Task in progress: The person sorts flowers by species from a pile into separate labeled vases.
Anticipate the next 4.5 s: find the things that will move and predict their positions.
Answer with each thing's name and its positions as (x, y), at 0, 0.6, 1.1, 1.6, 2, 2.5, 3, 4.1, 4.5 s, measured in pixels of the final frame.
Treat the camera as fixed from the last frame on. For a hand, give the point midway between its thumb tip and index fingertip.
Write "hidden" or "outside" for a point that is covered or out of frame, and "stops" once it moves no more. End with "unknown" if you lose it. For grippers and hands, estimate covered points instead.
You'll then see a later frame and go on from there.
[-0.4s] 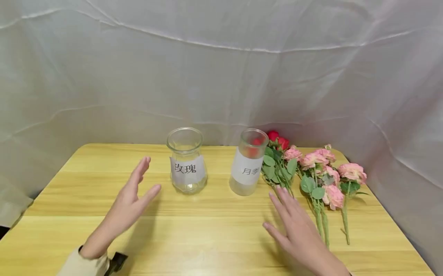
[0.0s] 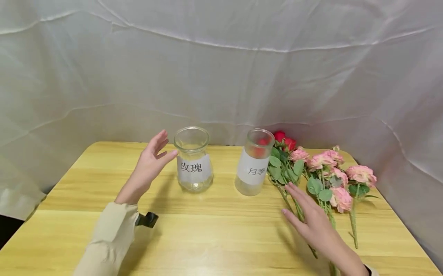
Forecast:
red rosebud with wispy sprigs: (294, 177) (294, 177) (294, 177) (294, 179) (295, 178) (297, 167) (304, 157) (332, 136) (329, 131)
left hand: (172, 140) (185, 137) (187, 138) (187, 138) stops
right hand: (284, 197) (303, 173) (301, 182) (297, 189) (297, 194) (300, 191) (305, 185) (315, 174) (309, 175)

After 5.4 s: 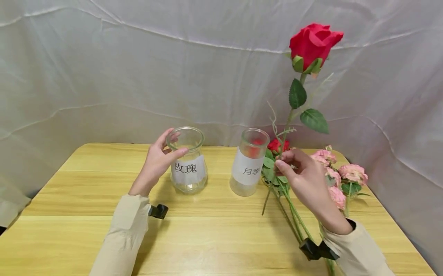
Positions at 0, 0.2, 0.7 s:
red rosebud with wispy sprigs: (290, 117) (288, 103) (272, 80)
right hand: (278, 162) (274, 153) (262, 129)

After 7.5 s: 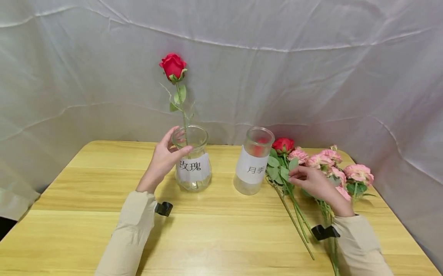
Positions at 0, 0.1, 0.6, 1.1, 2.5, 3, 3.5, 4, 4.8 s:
open red rose with light green stem: (283, 181) (283, 181) (283, 181) (284, 183) (299, 151) (304, 148) (297, 147) (288, 143) (258, 127)
right hand: (289, 177) (289, 179) (289, 186) (287, 190) (295, 170) (296, 169) (290, 172) (282, 173) (252, 170)

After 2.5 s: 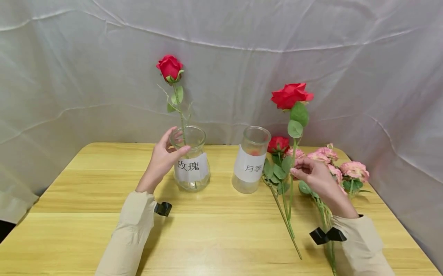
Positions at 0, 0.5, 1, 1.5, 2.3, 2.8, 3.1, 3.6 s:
open red rose with light green stem: (295, 150) (300, 145) (293, 145) (284, 141) (254, 126) (243, 104) (241, 90) (236, 74)
right hand: (292, 168) (293, 167) (287, 170) (279, 171) (249, 168) (237, 145) (232, 134) (227, 117)

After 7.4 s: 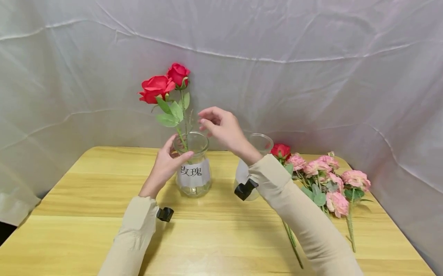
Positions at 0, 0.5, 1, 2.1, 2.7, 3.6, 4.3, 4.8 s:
right hand: (201, 119) (231, 105) (255, 104) (278, 122) (282, 141) (275, 172) (273, 181) (271, 186)

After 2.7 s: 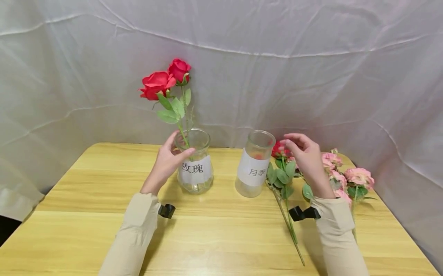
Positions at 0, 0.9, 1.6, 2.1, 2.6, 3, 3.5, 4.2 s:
red rose with dark green leaves: (275, 192) (275, 192) (275, 192) (276, 194) (280, 199) (281, 194) (287, 179) (302, 157)
right hand: (285, 138) (277, 169) (275, 178) (273, 184) (277, 192) (279, 187) (285, 169) (300, 152)

